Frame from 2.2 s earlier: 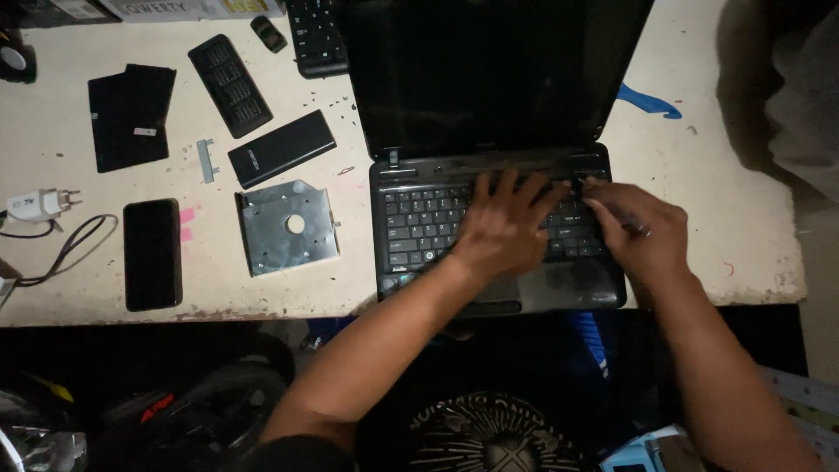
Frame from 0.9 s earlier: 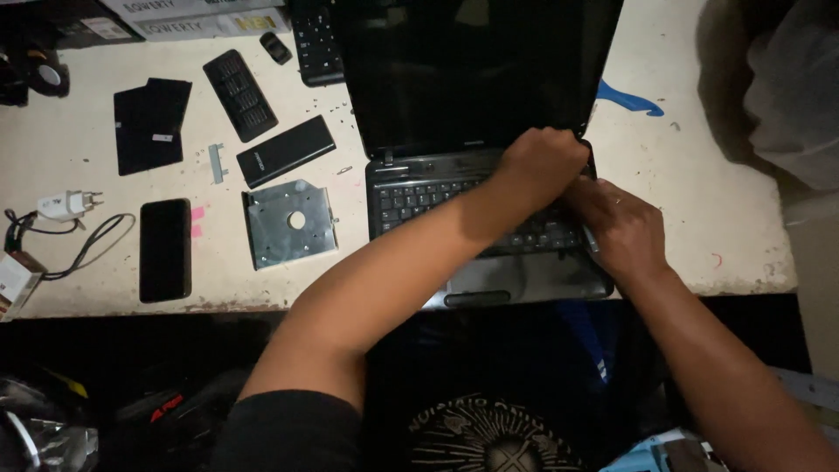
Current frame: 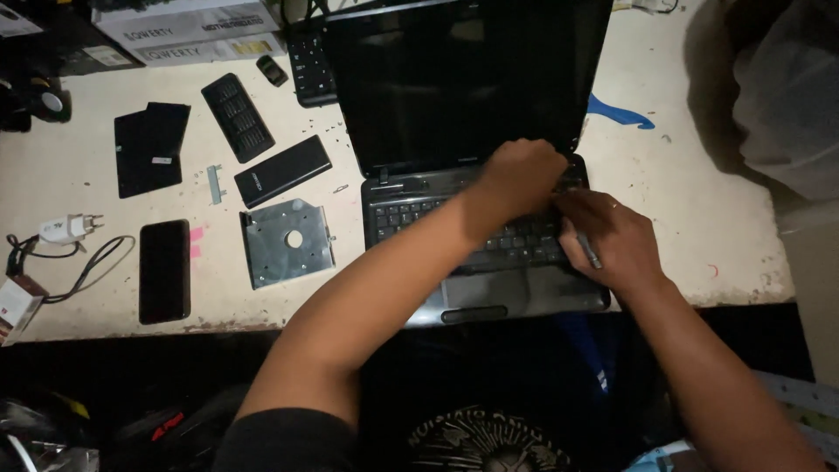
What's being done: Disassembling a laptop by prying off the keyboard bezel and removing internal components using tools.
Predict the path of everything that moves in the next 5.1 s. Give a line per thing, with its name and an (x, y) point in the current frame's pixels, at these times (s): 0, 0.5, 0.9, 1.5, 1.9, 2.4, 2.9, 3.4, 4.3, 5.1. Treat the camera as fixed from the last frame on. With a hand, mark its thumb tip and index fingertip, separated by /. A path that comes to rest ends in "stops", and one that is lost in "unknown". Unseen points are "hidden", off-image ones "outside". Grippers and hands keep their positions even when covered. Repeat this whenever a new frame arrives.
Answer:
silver precision screwdriver: (581, 239) (577, 237) (581, 240) (585, 236) (596, 238) (586, 259) (598, 265) (606, 262) (479, 270) (479, 287)
small metal screwdriver bit: hidden hidden hidden hidden hidden (525, 235) hidden hidden (341, 225) (341, 225)
left hand: (544, 177)/(540, 184) (545, 193)/(547, 181) (549, 178)/(545, 184) (534, 196)/(536, 182) (516, 208)/(527, 187) (514, 237)/(518, 220) (361, 207)/(369, 206) (338, 192)/(334, 179) (420, 257)/(427, 251) (459, 284)/(462, 237)
right hand: (563, 223)/(560, 211) (570, 229)/(558, 211) (567, 228)/(554, 209) (572, 224)/(557, 214) (574, 222)/(567, 210) (548, 245)/(541, 235) (583, 253)/(567, 245) (593, 243)/(579, 241) (498, 286)/(486, 266) (490, 301)/(472, 273)

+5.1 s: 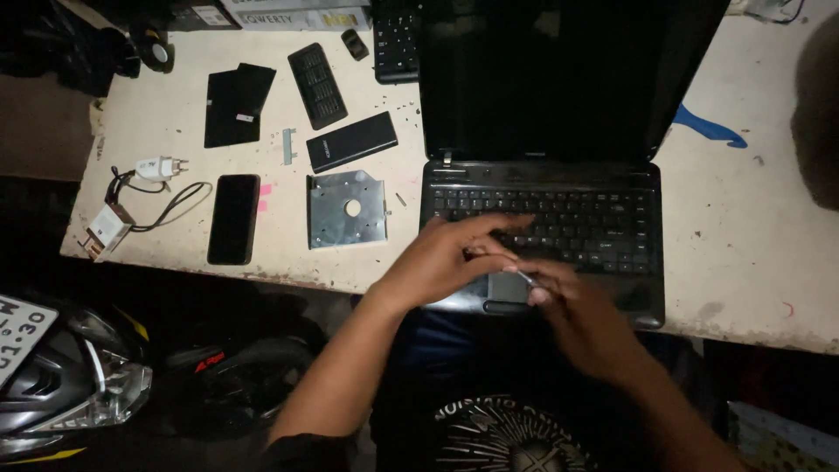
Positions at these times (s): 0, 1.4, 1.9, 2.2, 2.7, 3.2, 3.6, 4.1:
black laptop: (540, 168) (558, 272) (597, 254) (582, 225) (580, 220) (567, 214) (550, 190) (553, 188)
silver precision screwdriver: (531, 279) hidden outside (796, 164) (756, 144) (724, 134) (699, 97) (591, 215)
left hand: (516, 270)/(527, 223) (436, 159)/(448, 145) (457, 207)/(464, 196) (450, 209)/(459, 222) (457, 230)/(446, 191) (466, 217)/(460, 182) (449, 195)/(456, 175) (464, 204)/(473, 196)
right hand: (540, 294)/(525, 264) (720, 437)/(741, 370) (770, 286)/(796, 265) (740, 161)/(755, 170) (700, 140)/(714, 139) (687, 130)/(680, 148) (661, 106)/(669, 107) (600, 224)/(586, 208)

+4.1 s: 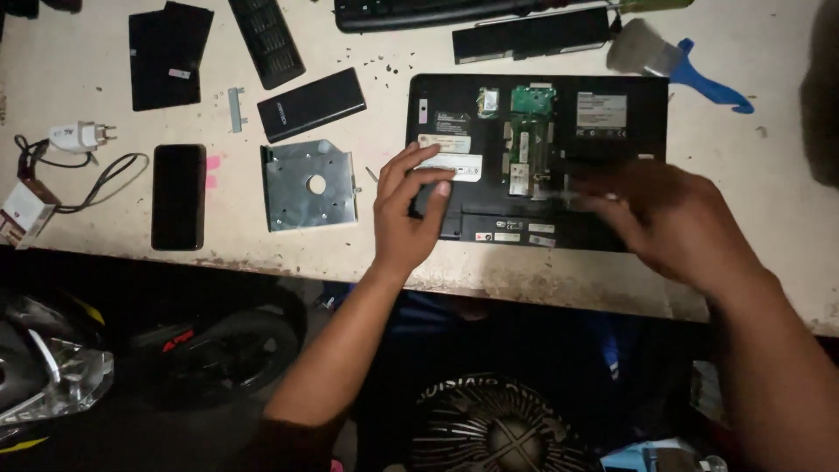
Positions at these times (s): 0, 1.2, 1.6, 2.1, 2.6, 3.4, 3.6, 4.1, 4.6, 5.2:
silver precision screwdriver: (583, 197) (536, 206) (518, 203) (492, 199) (493, 197) hidden hidden hidden hidden hidden
left hand: (442, 184)/(452, 175) (441, 183)/(451, 176) (464, 191)/(470, 185) (515, 213)/(506, 218) (511, 205)/(515, 201) (510, 212)/(503, 204) (508, 210)/(502, 204) (503, 209)/(498, 202) stops
right hand: (592, 208)/(578, 188) (564, 236)/(530, 203) (522, 219)/(511, 208) (518, 212)/(491, 181) (510, 212)/(493, 178) (515, 210)/(503, 191) (506, 200)/(495, 193) (496, 205)/(503, 193) (510, 220)/(512, 214) (500, 218)/(497, 185)

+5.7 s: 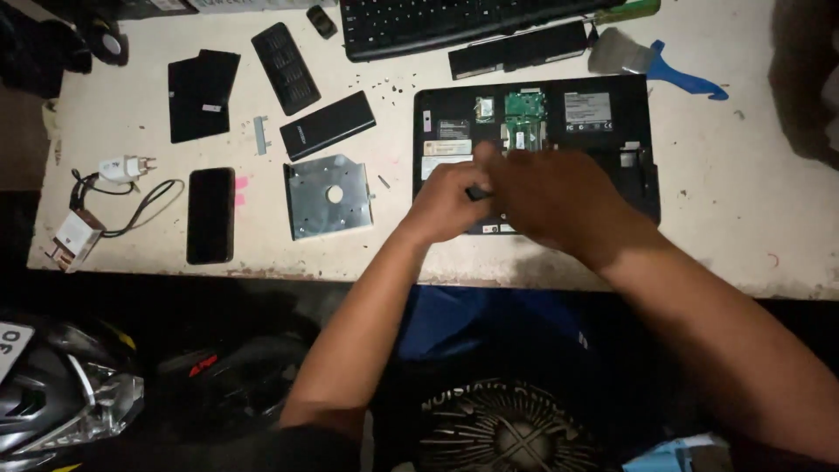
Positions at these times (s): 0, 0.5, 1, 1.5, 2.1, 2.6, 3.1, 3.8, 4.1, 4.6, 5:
silver precision screwdriver: hidden hidden hidden hidden (516, 172) (541, 177) (563, 181) (554, 172) (606, 193) (581, 185) (563, 179)
left hand: (498, 202)/(489, 198) (492, 213)/(499, 223) (514, 205)/(516, 209) (504, 206)/(496, 211) (484, 188)/(500, 181) (485, 185)/(505, 179) (505, 176)/(505, 165) (501, 183)/(497, 132) (498, 172)/(498, 138) stops
right hand: (500, 196)/(502, 189) (519, 210)/(487, 188) (508, 184)/(494, 161) (501, 199)/(486, 154) (516, 190)/(493, 161) (554, 201)/(532, 170) (572, 187)/(585, 172) (564, 184)/(562, 170) (629, 216)/(595, 190) (598, 217)/(574, 200) (598, 229)/(555, 201)

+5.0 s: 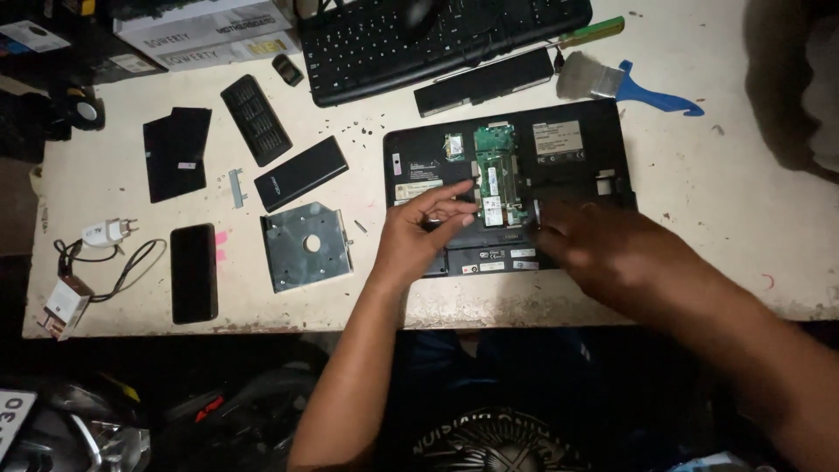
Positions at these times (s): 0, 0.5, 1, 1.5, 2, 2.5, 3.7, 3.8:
left hand: (471, 219)/(468, 183) (476, 222)/(482, 193) stops
right hand: (579, 263)/(531, 237) (590, 240)/(502, 219) (557, 236)/(523, 214) (537, 238)/(498, 211) (549, 238)/(519, 218) (539, 232)/(512, 222) (544, 239)/(537, 232) (572, 233)/(558, 206)

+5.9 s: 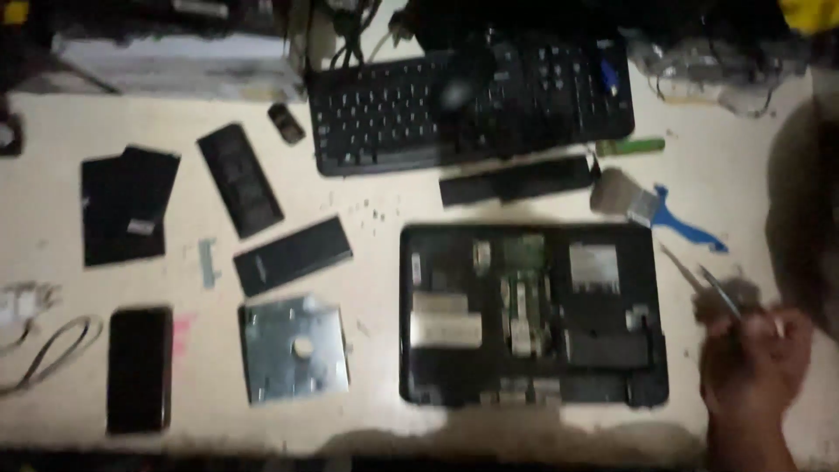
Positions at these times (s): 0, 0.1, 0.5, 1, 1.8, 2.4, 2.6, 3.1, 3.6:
black laptop: (531, 315) (531, 315) (531, 315) (531, 315) (531, 315) (531, 315) (531, 315) (493, 263) (480, 254)
silver precision screwdriver: (722, 295) (719, 314) (661, 328) (677, 295) (707, 231) (707, 224) (703, 227) (680, 255) (662, 237)
right hand: (749, 315)/(769, 316) (734, 334)/(751, 335) (682, 343)/(693, 347) (732, 304)/(717, 289) (720, 256)/(736, 249) (716, 248)/(730, 249) (714, 252)/(730, 251) (661, 267)/(666, 246) (623, 240)/(632, 233)

